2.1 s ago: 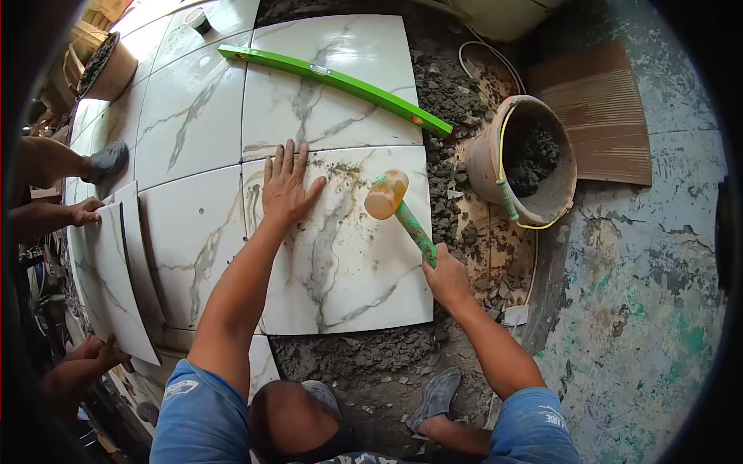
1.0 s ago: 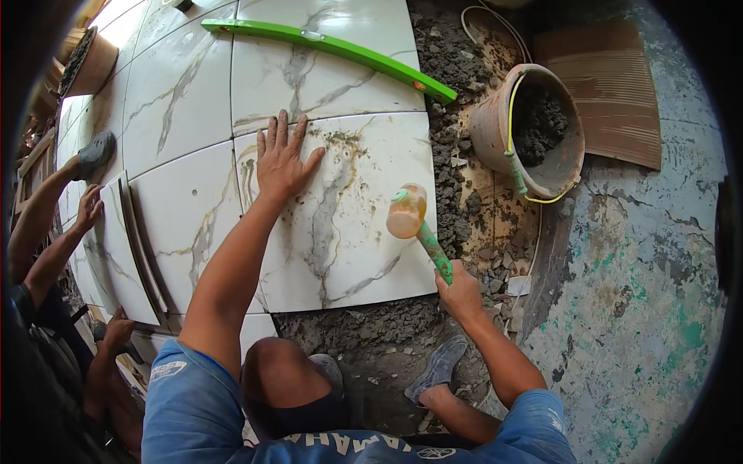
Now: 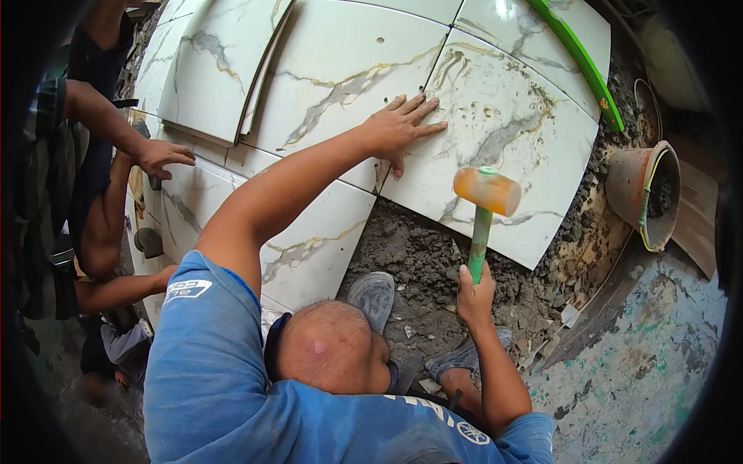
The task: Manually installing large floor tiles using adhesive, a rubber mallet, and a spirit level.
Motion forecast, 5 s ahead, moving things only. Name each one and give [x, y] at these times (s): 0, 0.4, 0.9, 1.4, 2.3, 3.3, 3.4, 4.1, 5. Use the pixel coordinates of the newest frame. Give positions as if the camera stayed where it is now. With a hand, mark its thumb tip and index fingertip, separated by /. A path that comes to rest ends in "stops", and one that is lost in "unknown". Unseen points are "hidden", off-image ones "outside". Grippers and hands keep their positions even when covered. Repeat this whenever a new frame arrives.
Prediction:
rubber mallet with green handle: [483, 215] [470, 221] [476, 233] [500, 239] [584, 231] [553, 333] [552, 333] hidden hidden
dirty white rag: hidden hidden hidden hidden hidden [248, 312] [248, 312] [259, 335] [270, 374]
left hand: [392, 172]/[447, 126] [392, 172]/[448, 125] [391, 173]/[446, 124] [392, 175]/[446, 124] [497, 89]/[486, 44] [382, 253]/[389, 234] [367, 267]/[374, 244] [298, 316]/[271, 329] [270, 349]/[270, 349]
right hand: [458, 267]/[462, 274] [457, 273]/[466, 280] [468, 277]/[477, 285] [476, 277]/[482, 285] [547, 267]/[553, 271] [543, 355]/[555, 350] [547, 346]/[558, 339] [522, 200]/[516, 180] [309, 364]/[304, 327]

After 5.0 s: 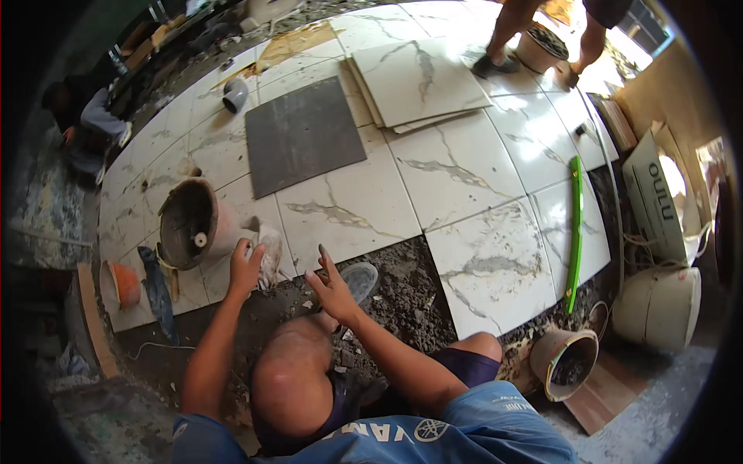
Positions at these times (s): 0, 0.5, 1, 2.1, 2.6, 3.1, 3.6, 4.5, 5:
dirty white rag: [266, 255] [512, 235] [544, 229] [536, 343] [410, 299] [471, 203] [277, 255] [262, 258] [262, 258]
pointed steel trowel with wooden handle: [173, 278] [173, 278] [173, 278] [173, 278] [173, 278] [173, 278] [173, 278] [173, 278] [178, 309]
mortar-coated trowel with wooden handle: [199, 238] [199, 238] [199, 238] [199, 238] [199, 238] [199, 238] [199, 238] [250, 211] [203, 249]
left hand: [269, 245]/[261, 247] [260, 285]/[264, 253] [183, 329]/[173, 312] [189, 297]/[186, 280] [263, 278]/[266, 276] [225, 314]/[230, 303] [270, 267]/[266, 238] [214, 289]/[211, 283] [179, 300]/[178, 303]
right hand: [303, 277]/[315, 255] [521, 244]/[533, 222] [538, 231]/[555, 229] [532, 352]/[543, 348] [424, 284]/[425, 276] [460, 214]/[480, 210] [275, 250]/[279, 239] [213, 232]/[217, 225] [313, 242]/[325, 225]

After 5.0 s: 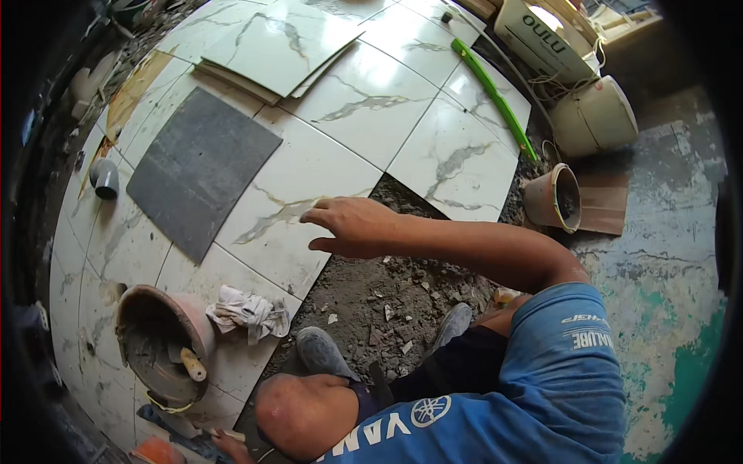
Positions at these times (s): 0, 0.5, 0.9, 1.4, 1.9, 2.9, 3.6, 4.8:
pointed steel trowel with wooden handle: [221, 434] [226, 181] [523, 230] [516, 210] [525, 198] [507, 235] [503, 271] [425, 230]
left hand: [213, 425]/[214, 428] [297, 244]/[271, 207] [482, 231]/[483, 212] [454, 220]/[470, 183] unknown
right hand: [313, 248]/[308, 222] [479, 253]/[457, 201] [500, 255]/[501, 248] [501, 224]/[494, 228] [513, 216]/[503, 217] [499, 260]/[489, 262] [493, 301]/[493, 293] [430, 259]/[428, 247]

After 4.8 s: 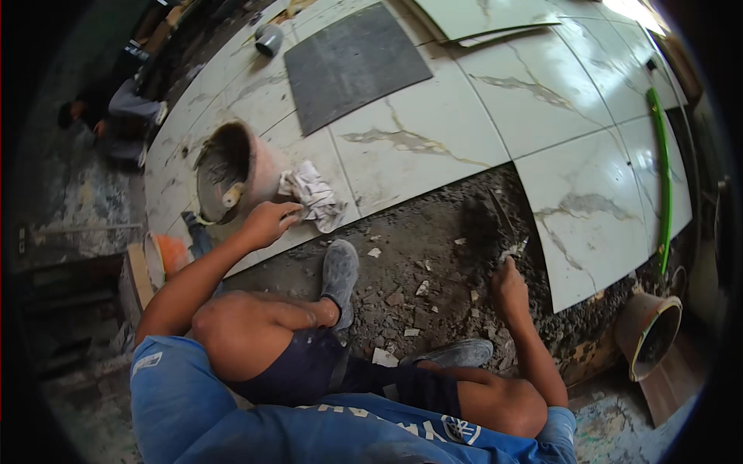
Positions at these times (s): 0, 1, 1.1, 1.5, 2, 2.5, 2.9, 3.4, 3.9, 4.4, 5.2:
rubber mallet with green handle: [527, 384] [527, 384] [516, 385] [516, 387] [616, 276] [630, 251] [615, 259] [614, 267] [632, 258] [607, 260] [607, 263]
pointed steel trowel with wooden handle: [506, 238] [407, 212] [407, 212] hidden hidden hidden hidden hidden hidden hidden hidden
left hand: [294, 222]/[297, 211] [508, 168]/[520, 142] [553, 167]/[558, 139] [603, 162]/[601, 125] [598, 167]/[597, 126] [621, 154]/[606, 121] unknown
right hand: [496, 274]/[504, 263] [522, 383]/[527, 394] [496, 387]/[505, 397] [489, 402]/[497, 408] [594, 301]/[590, 309] [612, 271]/[604, 285] [598, 279]/[590, 295] [598, 283]/[590, 298] [617, 283]/[607, 292] [588, 285]/[577, 299] [588, 282]/[576, 297]

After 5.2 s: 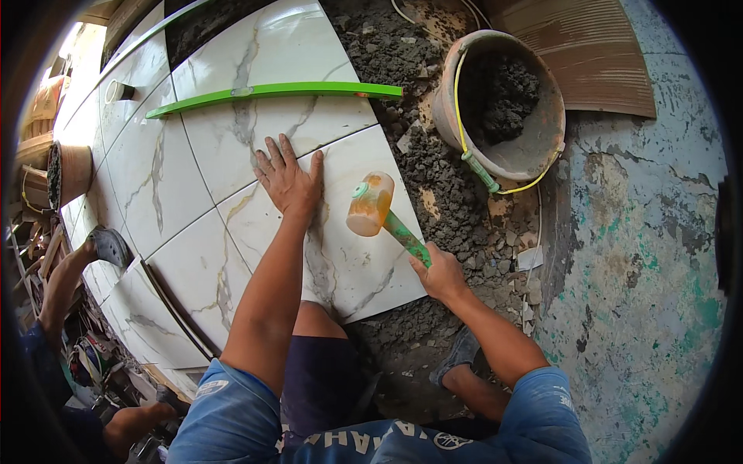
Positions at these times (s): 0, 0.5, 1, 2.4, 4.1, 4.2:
rubber mallet with green handle: [384, 218] [385, 212] [383, 216] [389, 240] [386, 218] [393, 222]
right hand: [407, 257]/[425, 255] [410, 264]/[425, 261] [411, 256]/[428, 250] [422, 275]/[439, 273] [414, 265]/[428, 263] [413, 264]/[427, 262]

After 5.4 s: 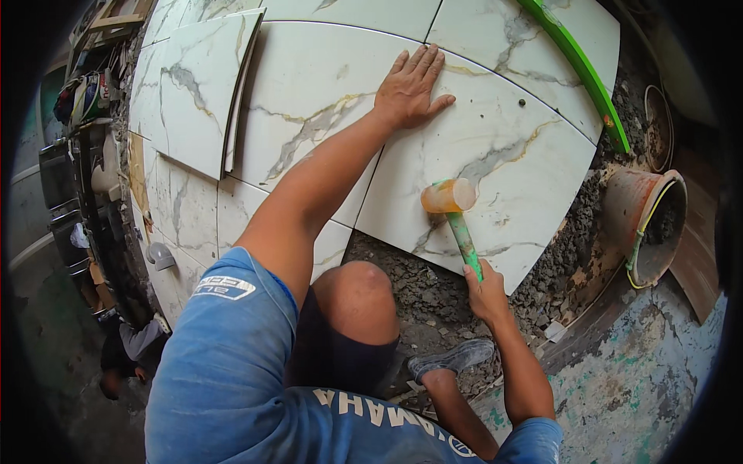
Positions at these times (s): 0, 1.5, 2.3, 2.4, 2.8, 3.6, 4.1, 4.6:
rubber mallet with green handle: [455, 216] [461, 247] [503, 174] [505, 154] [490, 147] [525, 196] [531, 232] [508, 215]
right hand: [464, 268]/[470, 269] [446, 295]/[453, 302] [482, 243]/[478, 258] [481, 219]/[479, 237] [479, 207]/[475, 230] [502, 249]/[499, 258] [518, 273]/[524, 276] [505, 263]/[514, 260]

